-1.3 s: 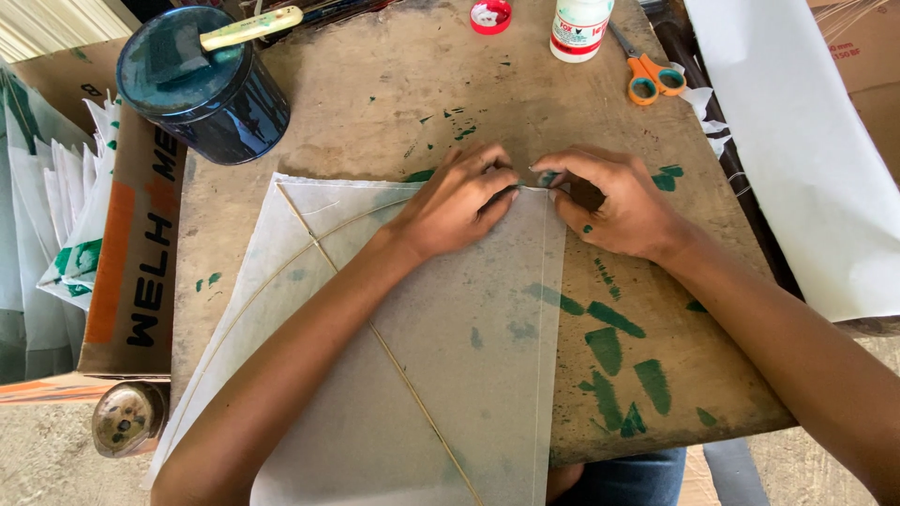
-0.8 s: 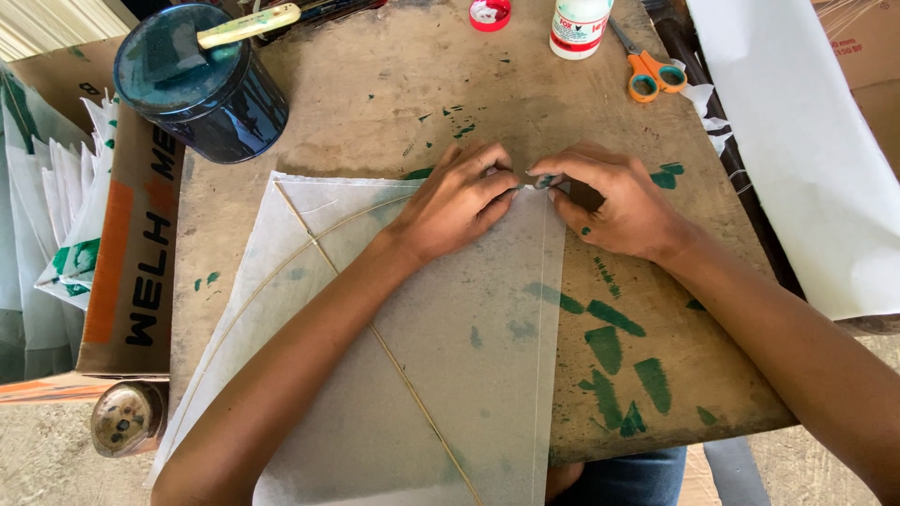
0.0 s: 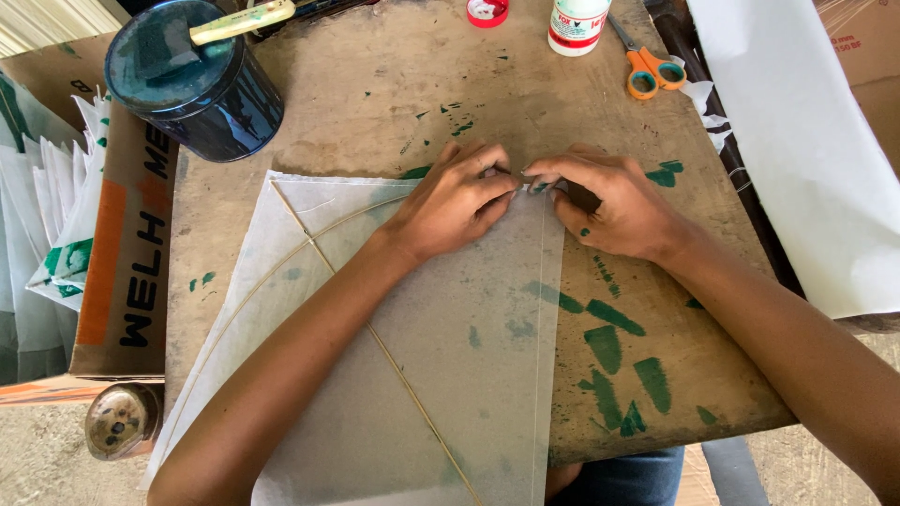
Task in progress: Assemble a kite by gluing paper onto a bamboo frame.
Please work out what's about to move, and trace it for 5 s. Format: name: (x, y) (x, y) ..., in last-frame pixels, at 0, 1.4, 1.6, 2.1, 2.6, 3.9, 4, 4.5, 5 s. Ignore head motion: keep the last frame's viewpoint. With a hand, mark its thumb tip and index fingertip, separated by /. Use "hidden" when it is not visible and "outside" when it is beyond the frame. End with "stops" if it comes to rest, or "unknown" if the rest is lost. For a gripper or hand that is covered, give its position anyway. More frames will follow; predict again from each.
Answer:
left hand: (511, 190)/(507, 196) (502, 196)/(517, 198) (502, 194)/(517, 196) (497, 192)/(508, 195) (494, 193)/(506, 197) (494, 194)/(513, 200) (495, 193)/(512, 200) (490, 195)/(505, 192) (480, 192)/(499, 175)
right hand: (560, 191)/(523, 161) (577, 183)/(545, 148) (577, 184)/(546, 151) (572, 190)/(542, 152) (570, 188)/(547, 152) (578, 201)/(540, 151) (577, 201)/(539, 151) (556, 201)/(526, 159) (528, 204)/(511, 155)

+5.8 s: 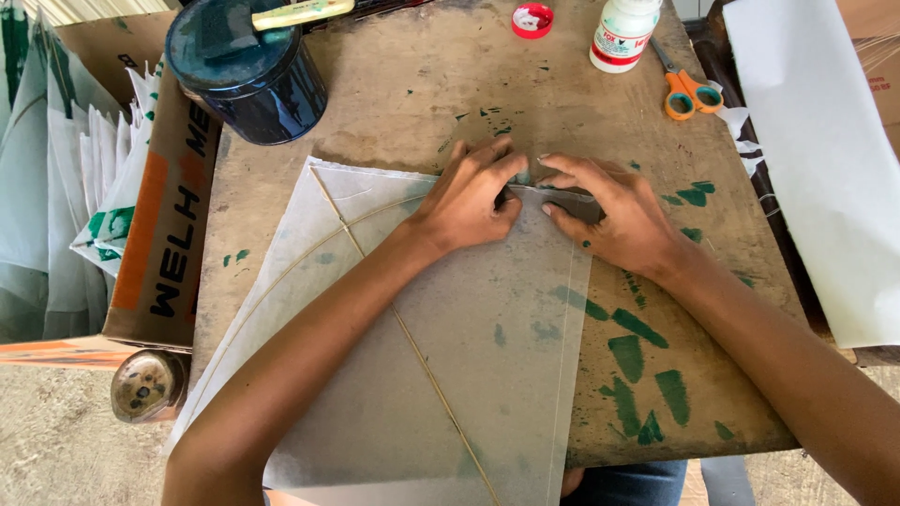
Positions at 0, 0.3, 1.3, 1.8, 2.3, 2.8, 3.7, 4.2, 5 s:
white paper kite with bamboo frame: (415, 344) (418, 347) (430, 345) (437, 344) (437, 342) (441, 336) (449, 330) (450, 329) (443, 332)
left hand: (503, 190)/(529, 173) (500, 197)/(520, 173) (459, 201)/(492, 145) (442, 203)/(439, 189) (413, 214)/(422, 190) (391, 224)/(384, 189) (380, 233)/(367, 182) (379, 234)/(364, 183) (372, 235)/(356, 187)
right hand: (551, 204)/(542, 152) (553, 210)/(543, 150) (498, 208)/(484, 140) (486, 203)/(469, 141) (464, 204)/(441, 146) (465, 203)/(438, 151) (418, 212)/(383, 152) (429, 208)/(399, 152) (447, 204)/(420, 150)

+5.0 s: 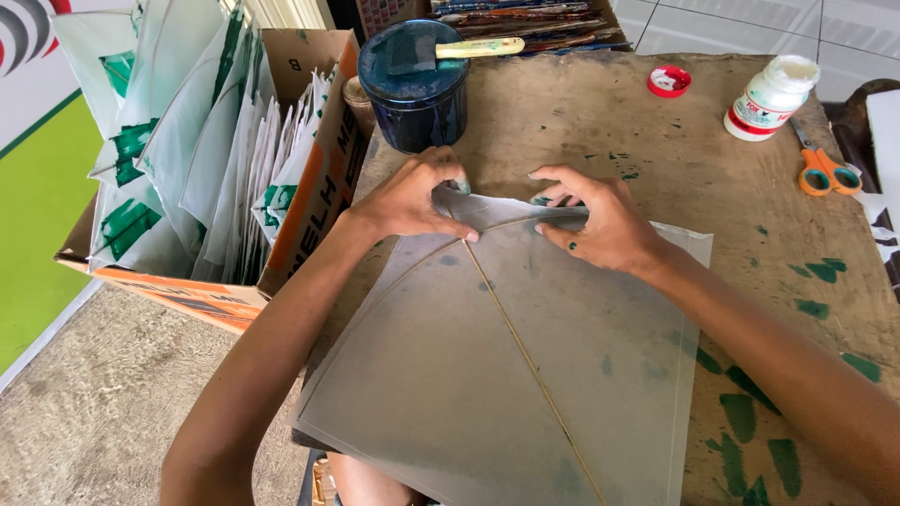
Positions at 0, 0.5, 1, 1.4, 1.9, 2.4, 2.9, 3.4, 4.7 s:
white paper kite with bamboo frame: (517, 344) (512, 347) (506, 351) (495, 354) (485, 343) (479, 339) (474, 337) (479, 341) (493, 330)
left hand: (470, 241)/(463, 196) (472, 248)/(492, 195) (465, 247)/(482, 200) (499, 219)/(516, 197) (594, 213)/(612, 206) (610, 179)/(632, 163) (618, 192)/(628, 188) (627, 209)/(627, 205) (685, 136)/(673, 112)
right hand: (544, 226)/(531, 173) (548, 233)/(538, 178) (552, 229)/(543, 174) (655, 208)/(638, 163) (652, 228)/(643, 178) (641, 226)/(646, 172) (641, 221)/(647, 168) (663, 213)/(676, 157) (692, 163)/(729, 93)

